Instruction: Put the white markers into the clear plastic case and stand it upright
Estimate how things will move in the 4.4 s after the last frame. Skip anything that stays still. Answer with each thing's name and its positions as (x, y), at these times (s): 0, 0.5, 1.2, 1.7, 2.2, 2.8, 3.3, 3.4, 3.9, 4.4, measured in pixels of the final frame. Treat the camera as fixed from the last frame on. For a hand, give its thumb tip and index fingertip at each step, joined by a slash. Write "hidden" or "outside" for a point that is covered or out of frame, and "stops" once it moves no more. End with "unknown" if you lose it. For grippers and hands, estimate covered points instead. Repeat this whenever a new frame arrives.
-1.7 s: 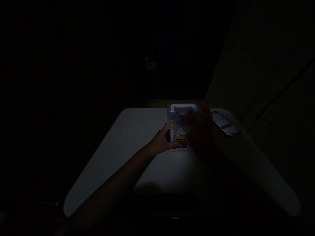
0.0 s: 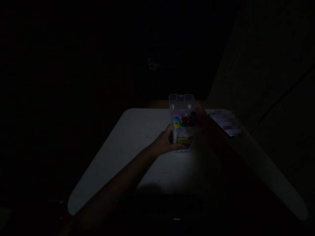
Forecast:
clear plastic marker case: (183, 131) (182, 131) (182, 130) (177, 124) (175, 128) stops
left hand: (187, 149)/(183, 128) (185, 148)/(181, 127) (184, 150)/(178, 132) (172, 136)/(167, 119) (171, 135)/(165, 121) (169, 134)/(162, 120) unknown

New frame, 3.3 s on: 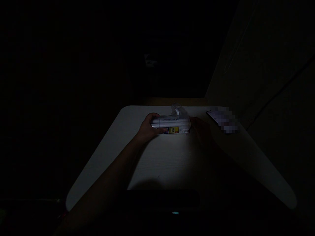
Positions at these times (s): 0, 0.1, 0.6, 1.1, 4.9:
clear plastic marker case: (171, 125) (171, 125) (170, 124) (171, 125) (164, 123)
right hand: (191, 119)/(186, 121) (191, 119)/(187, 122) (190, 122)/(189, 121) (193, 118)/(191, 121) (193, 118)/(192, 117)

